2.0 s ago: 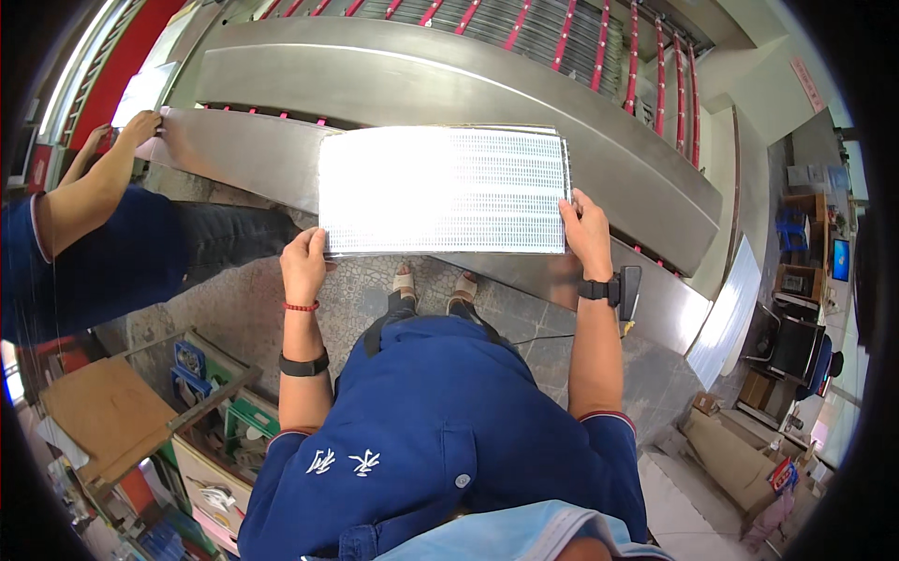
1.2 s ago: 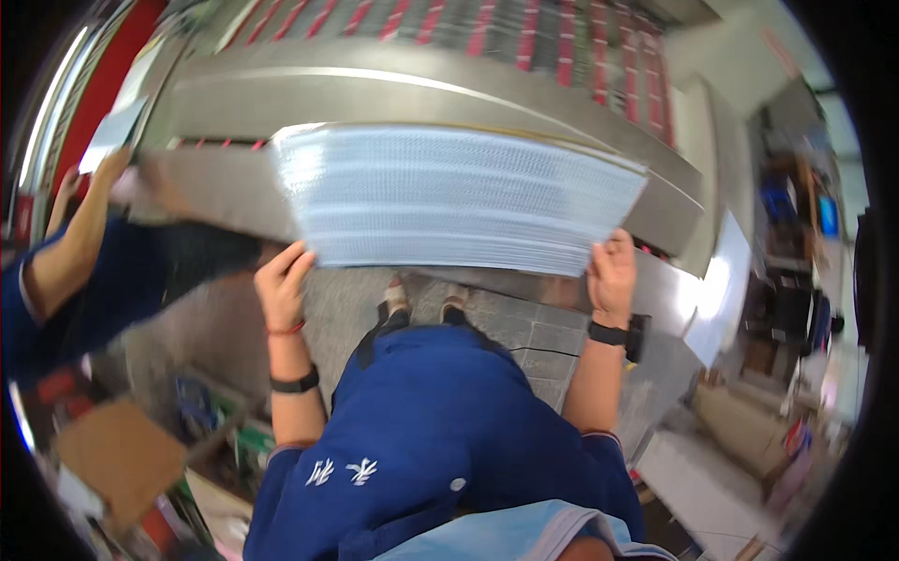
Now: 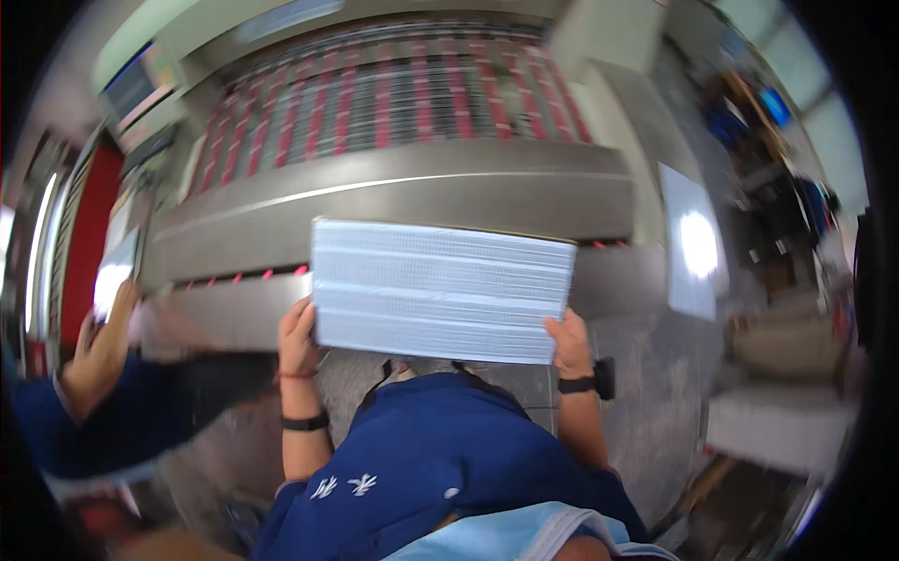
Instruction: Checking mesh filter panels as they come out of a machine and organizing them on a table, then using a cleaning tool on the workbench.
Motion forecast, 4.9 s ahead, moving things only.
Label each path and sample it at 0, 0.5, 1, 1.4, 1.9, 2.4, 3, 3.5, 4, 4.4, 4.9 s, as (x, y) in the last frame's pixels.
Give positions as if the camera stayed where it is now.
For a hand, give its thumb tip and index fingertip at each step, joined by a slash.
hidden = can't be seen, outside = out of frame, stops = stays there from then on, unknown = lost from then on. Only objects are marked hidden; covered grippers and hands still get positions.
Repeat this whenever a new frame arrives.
stack of white patterned panels: (441, 290) (383, 308) (398, 318) (370, 326) (386, 320) (383, 324) (372, 325) stops
single white patterned panel: (441, 290) (379, 308) (392, 316) (530, 260) (566, 246) (560, 240) (536, 245) stops
left hand: (313, 306)/(324, 293) (294, 357)/(299, 345) (312, 366)/(312, 357) (305, 363)/(308, 357) (285, 365)/(290, 359) stops
right hand: (547, 320)/(541, 304) (505, 285)/(500, 267) (522, 278)/(523, 262) (625, 288)/(624, 277) (648, 292)/(651, 287) (633, 288)/(646, 281) (491, 339)/(497, 317) (489, 334)/(493, 316) (490, 329)/(493, 313) (491, 324)/(492, 318) (501, 313)/(499, 306)

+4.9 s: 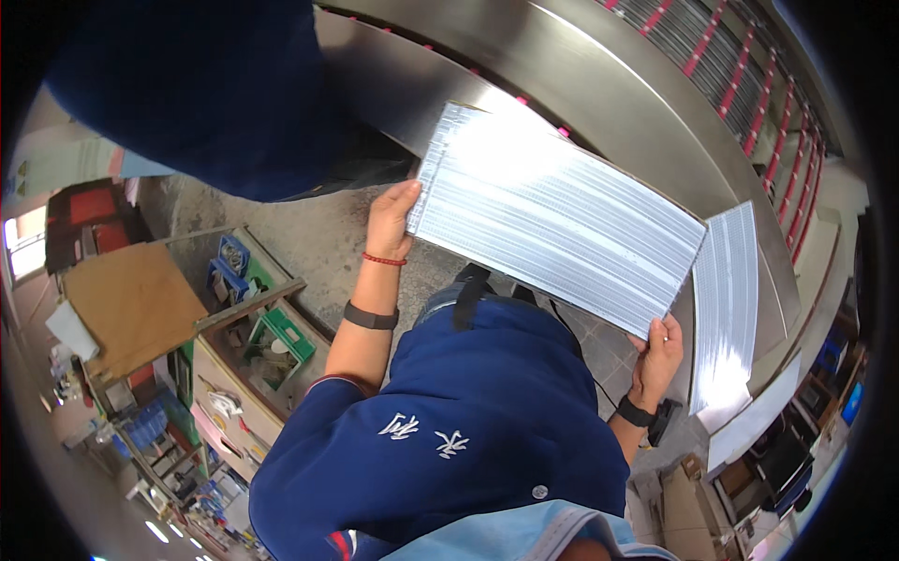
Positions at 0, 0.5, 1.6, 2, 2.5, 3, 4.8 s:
stack of white patterned panels: (555, 217) (554, 218) (559, 213) (555, 215) (571, 221) (572, 224) (570, 230)
right hand: (657, 320)/(657, 310) (662, 318)/(660, 309) (665, 320)/(665, 310) (676, 332)/(677, 321) stops

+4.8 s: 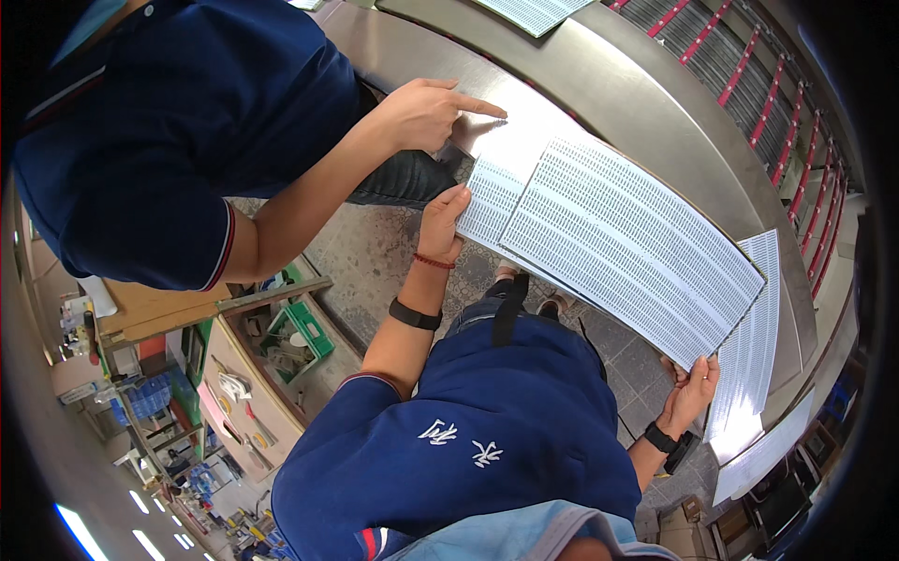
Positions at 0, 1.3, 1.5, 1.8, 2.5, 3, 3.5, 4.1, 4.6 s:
stack of white patterned panels: (607, 244) (607, 246) (607, 247) (607, 247) (606, 248) (606, 248) (612, 247) (607, 262) (597, 287)
left hand: (466, 192)/(478, 184) (466, 192)/(477, 184) (467, 192)/(477, 184) (467, 192)/(477, 184) (467, 192)/(477, 183) (466, 192)/(475, 183) (463, 195)/(473, 186) (462, 219)/(468, 211) (449, 256)/(458, 246)
right hand: (704, 358)/(705, 348) (704, 358)/(705, 347) (704, 358)/(704, 347) (704, 358)/(704, 347) (704, 358)/(705, 346) (703, 358)/(705, 347) (702, 361)/(703, 349) (695, 375)/(695, 365) (695, 386)/(696, 375)

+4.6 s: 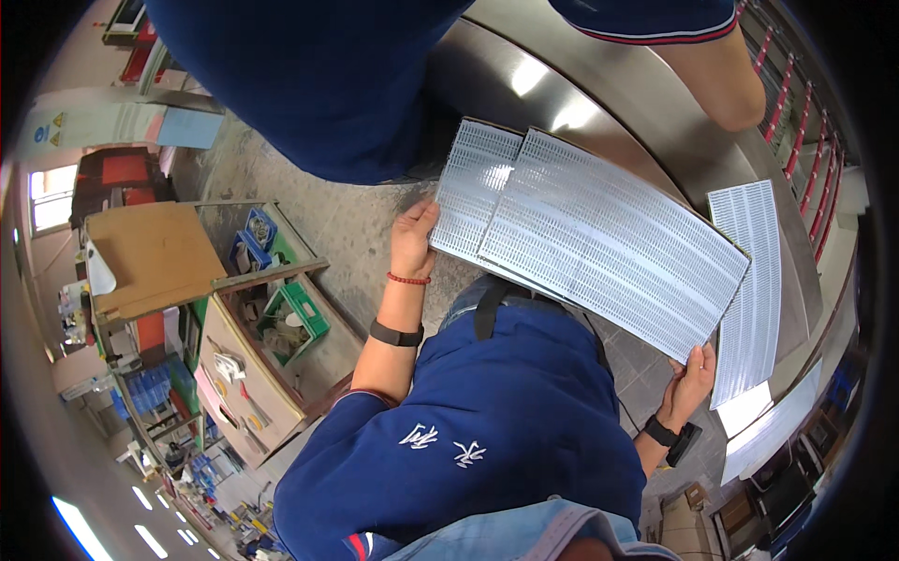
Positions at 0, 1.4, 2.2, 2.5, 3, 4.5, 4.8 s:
stack of white patterned panels: (589, 236) (607, 258) (596, 260) (603, 259) (605, 256) (622, 275) (616, 275)
single white patterned panel: (750, 290) (750, 290) (750, 290) (753, 280) (748, 291) (682, 301) (674, 296)
left hand: (435, 206)/(445, 197) (458, 205)/(473, 198) (466, 199)/(475, 195) (474, 194)/(482, 190) (481, 185)/(489, 182) (539, 203)/(544, 195) (538, 206)/(538, 197)
right hand: (699, 347)/(700, 337) (663, 364)/(663, 351) (715, 405)/(714, 407) (712, 400)/(714, 407) (710, 412)/(704, 410) (692, 408)/(688, 400) (688, 408)/(683, 400)

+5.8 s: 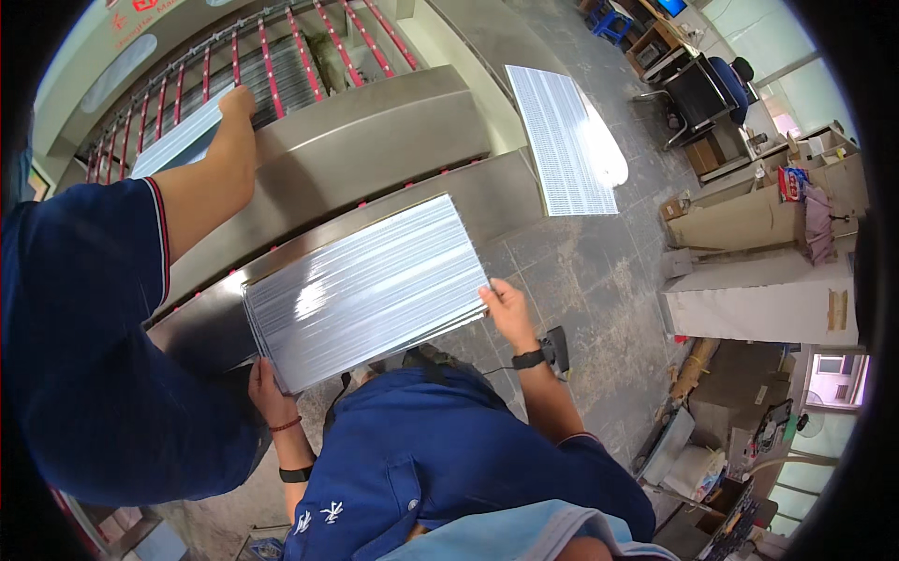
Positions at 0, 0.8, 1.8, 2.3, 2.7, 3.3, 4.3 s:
stack of white patterned panels: (368, 296) (546, 162) (561, 147) (561, 147) (561, 147) hidden hidden
single white patterned panel: (368, 289) (550, 159) (574, 150) (574, 150) (574, 150) hidden hidden
left hand: (262, 360)/(264, 351) (336, 310)/(363, 286) (420, 338)/(424, 333) (554, 323)/(551, 320) (515, 323)/(514, 318) (618, 342)/(617, 340) (581, 441)/(580, 439)
right hand: (483, 287)/(478, 286) (624, 261)/(613, 251) (535, 390)/(530, 393) (578, 398)/(572, 398) (528, 471)/(524, 473) (500, 465)/(492, 463) (457, 484)/(460, 481)

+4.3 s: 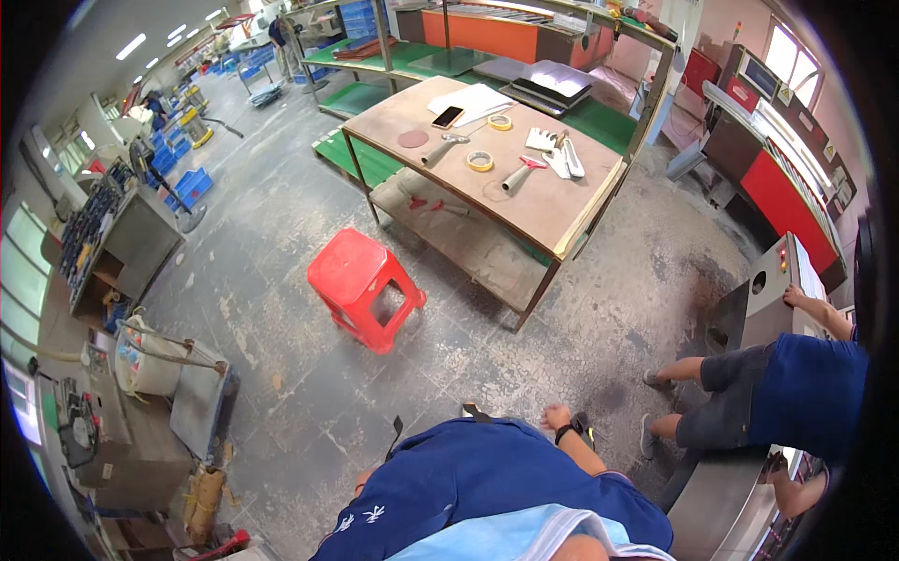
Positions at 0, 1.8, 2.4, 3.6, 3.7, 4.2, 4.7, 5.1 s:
red-headed scraper with grey handle: (523, 171) (523, 171) (523, 171) (553, 186) (549, 188) (535, 203) (538, 187) (550, 198)
left hand: (383, 471)/(380, 468) (430, 204)/(426, 206) stops
right hand: (546, 409)/(542, 411) (577, 285)/(571, 287) (573, 240)/(574, 245) (556, 203)/(562, 211) (551, 206)/(558, 214) (539, 216)/(551, 215) (536, 198)/(535, 205) (545, 208)/(552, 215)

